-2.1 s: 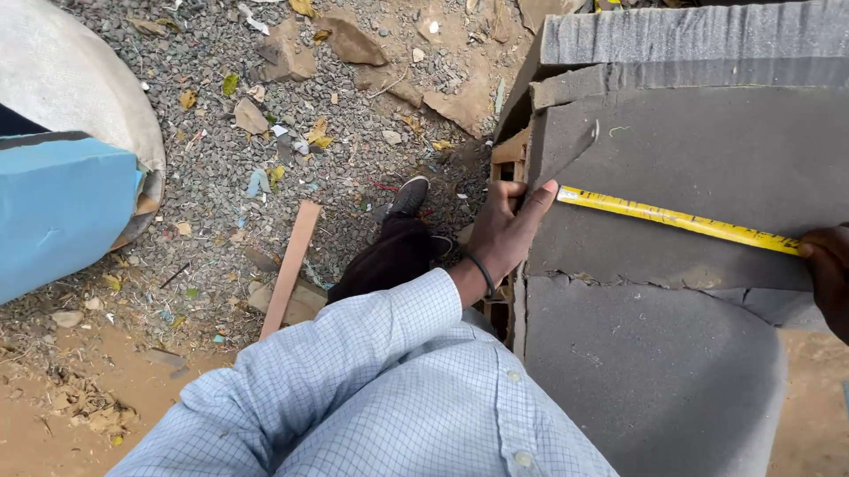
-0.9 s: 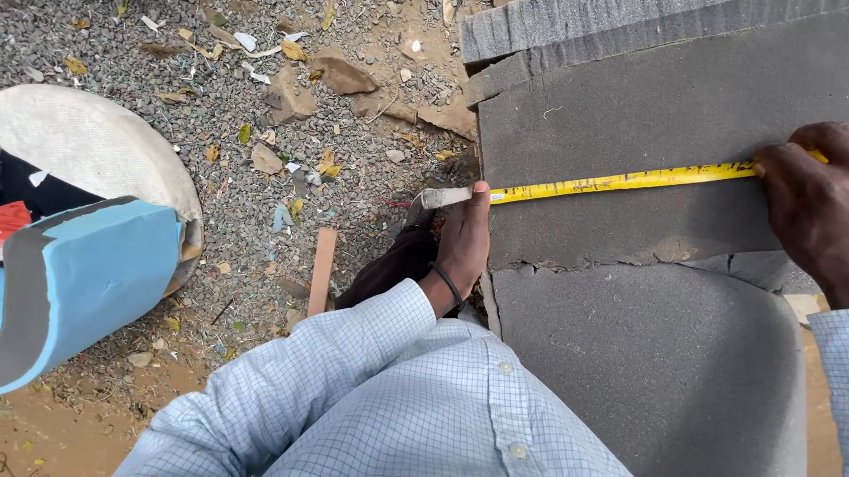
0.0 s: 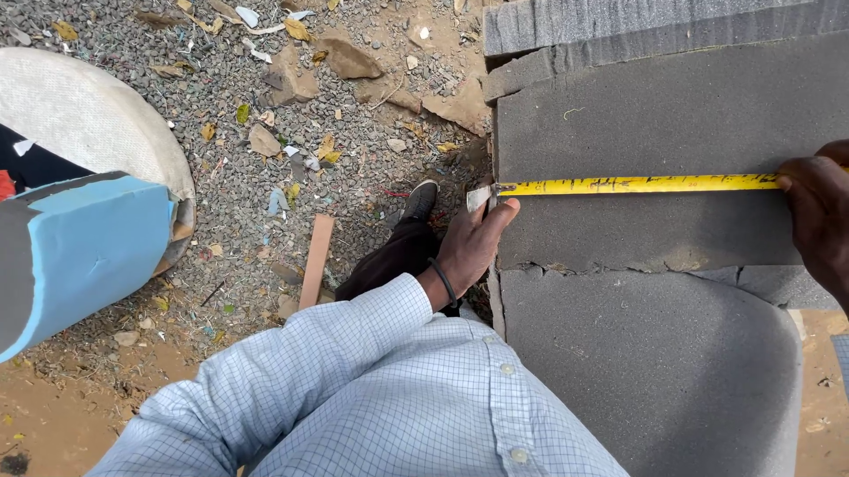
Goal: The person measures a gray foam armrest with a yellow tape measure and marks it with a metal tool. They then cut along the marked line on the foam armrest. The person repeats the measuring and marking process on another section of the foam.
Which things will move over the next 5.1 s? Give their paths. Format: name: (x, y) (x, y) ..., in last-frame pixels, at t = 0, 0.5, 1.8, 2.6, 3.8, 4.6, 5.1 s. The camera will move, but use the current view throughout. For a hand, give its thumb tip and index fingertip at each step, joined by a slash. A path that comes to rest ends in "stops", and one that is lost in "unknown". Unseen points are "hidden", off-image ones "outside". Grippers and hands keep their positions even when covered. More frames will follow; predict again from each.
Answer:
yellow tape measure: (643, 184) (639, 180) (677, 176) (693, 182) (693, 187) (691, 186) (710, 181)
long thin metal blade: (479, 197) (464, 194) (435, 182) (397, 186) (398, 194) (398, 193) (411, 189)
left hand: (511, 203)/(505, 213) (502, 188)/(498, 222) (490, 180)/(487, 215) (484, 186)/(485, 208) (484, 191)/(464, 224) (484, 189)/(463, 223) (480, 185)/(464, 219)
right hand: (787, 171)/(778, 179) (770, 164)/(770, 172) outside outside outside outside outside

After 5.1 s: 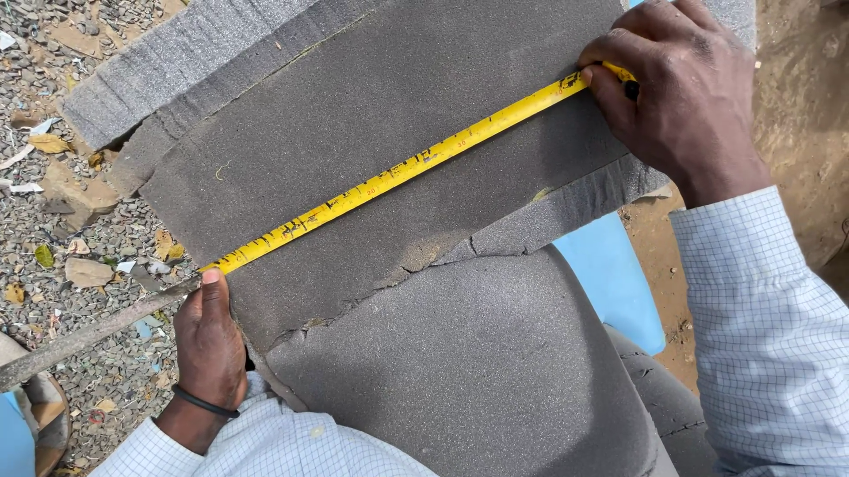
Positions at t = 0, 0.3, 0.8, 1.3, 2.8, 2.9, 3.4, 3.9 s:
yellow tape measure: (409, 168) (408, 169) (406, 169) (396, 175) (383, 180) (382, 179) (383, 175) (456, 124)
long thin metal blade: (103, 329) (101, 330) (102, 325) (103, 327) (85, 350) (75, 347) outside (268, 125)
left hand: (207, 273)/(215, 314) (203, 275)/(208, 321) (197, 277)/(211, 314) (201, 276)/(203, 322) (210, 275)/(218, 320) (212, 272)/(218, 317) (166, 280)/(194, 252) (364, 255)/(402, 275)
right hand: (588, 60)/(586, 62) (582, 60)/(581, 64) (584, 63)/(580, 65) (552, 72)/(579, 67) (530, 72)/(561, 72) (527, 71)/(553, 72) (523, 75)/(542, 74) (527, 68)/(542, 67)

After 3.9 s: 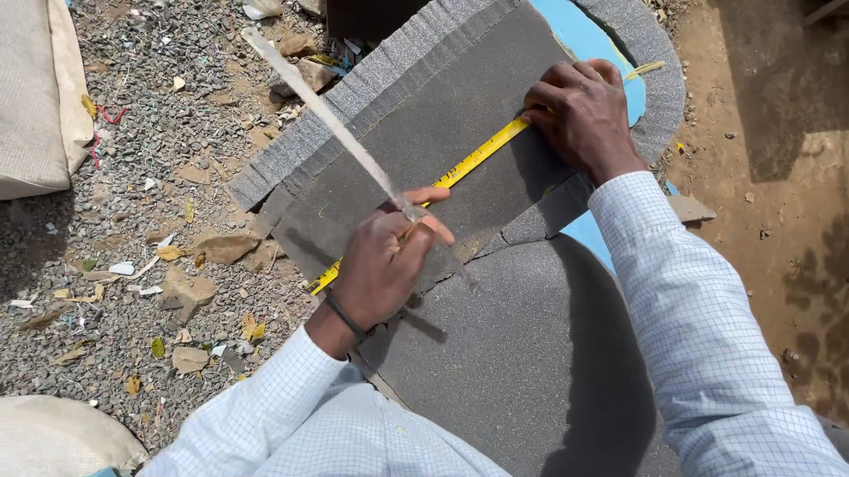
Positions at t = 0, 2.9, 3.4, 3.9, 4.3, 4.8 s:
yellow tape measure: (475, 159) hidden hidden hidden (440, 288) (440, 288)
long thin metal blade: (361, 156) (507, 77) (508, 86) (528, 88) (532, 97) (554, 72)
left hand: (423, 229)/(450, 245) (492, 148)/(483, 175) (491, 154)/(475, 174) (493, 162)/(480, 178) (502, 162)/(491, 174) (520, 171)/(497, 179)

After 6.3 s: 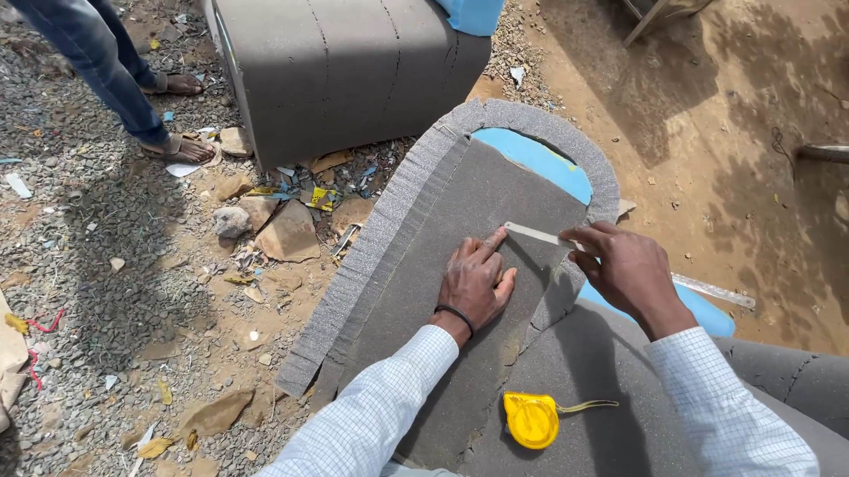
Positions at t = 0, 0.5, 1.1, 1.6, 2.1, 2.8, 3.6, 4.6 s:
long thin metal blade: (627, 265) (629, 258) (629, 254) (615, 301) (621, 298) (636, 320) stops
right hand: (574, 253)/(565, 237) (575, 247)/(567, 247) (570, 241)/(560, 242) (608, 294)/(611, 309) (607, 286)/(610, 304) stops

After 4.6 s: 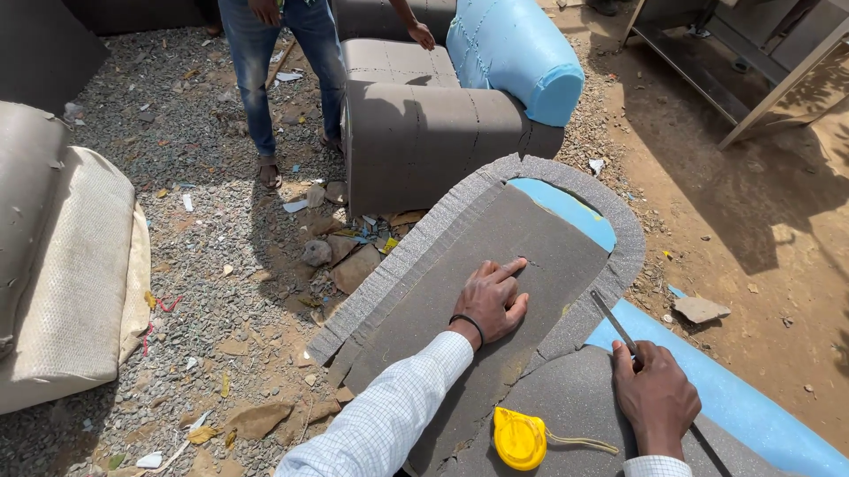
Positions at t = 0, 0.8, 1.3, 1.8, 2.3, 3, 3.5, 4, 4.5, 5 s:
long thin metal blade: (661, 384) (655, 377) (662, 389) (667, 394) (665, 390) (611, 306) (613, 304) (630, 303) (693, 393) (612, 386)
right hand: (620, 339)/(628, 359) (620, 340)/(629, 355) (619, 338)/(627, 360) (620, 339)/(629, 363) (625, 341)/(632, 352) (569, 290)/(561, 282) (568, 282)/(556, 283) (580, 281)/(574, 285) (646, 359)/(635, 343) (595, 390)/(616, 415)

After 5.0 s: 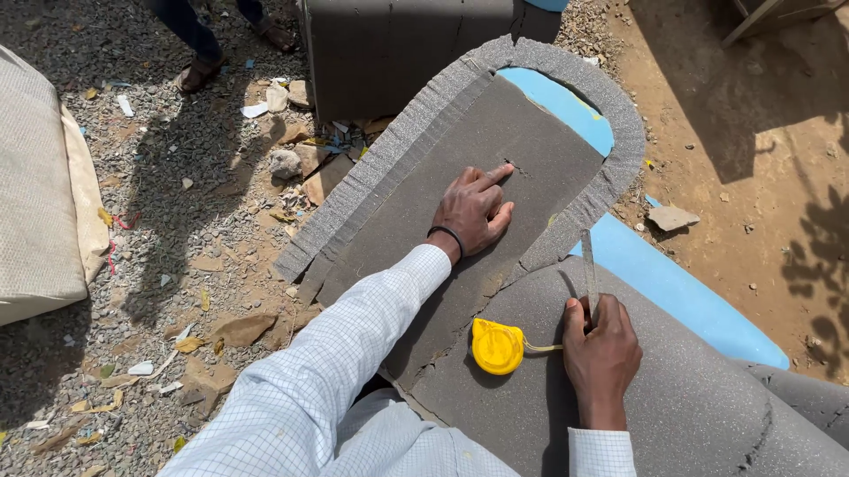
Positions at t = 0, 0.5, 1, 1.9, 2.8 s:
yellow tape measure: (497, 346) (497, 346) (497, 346) (486, 343) (451, 276)
long thin metal blade: (593, 298) (595, 293) (602, 292) (515, 322) (498, 275)
left hand: (509, 206)/(490, 214) (509, 205)/(491, 212) (509, 215)/(494, 213) (492, 239)/(484, 215) (469, 255)/(467, 249)
right hand: (575, 302)/(593, 325) (576, 299)/(596, 325) (585, 282)/(604, 326) (456, 330)/(525, 339) (457, 258)/(477, 272)

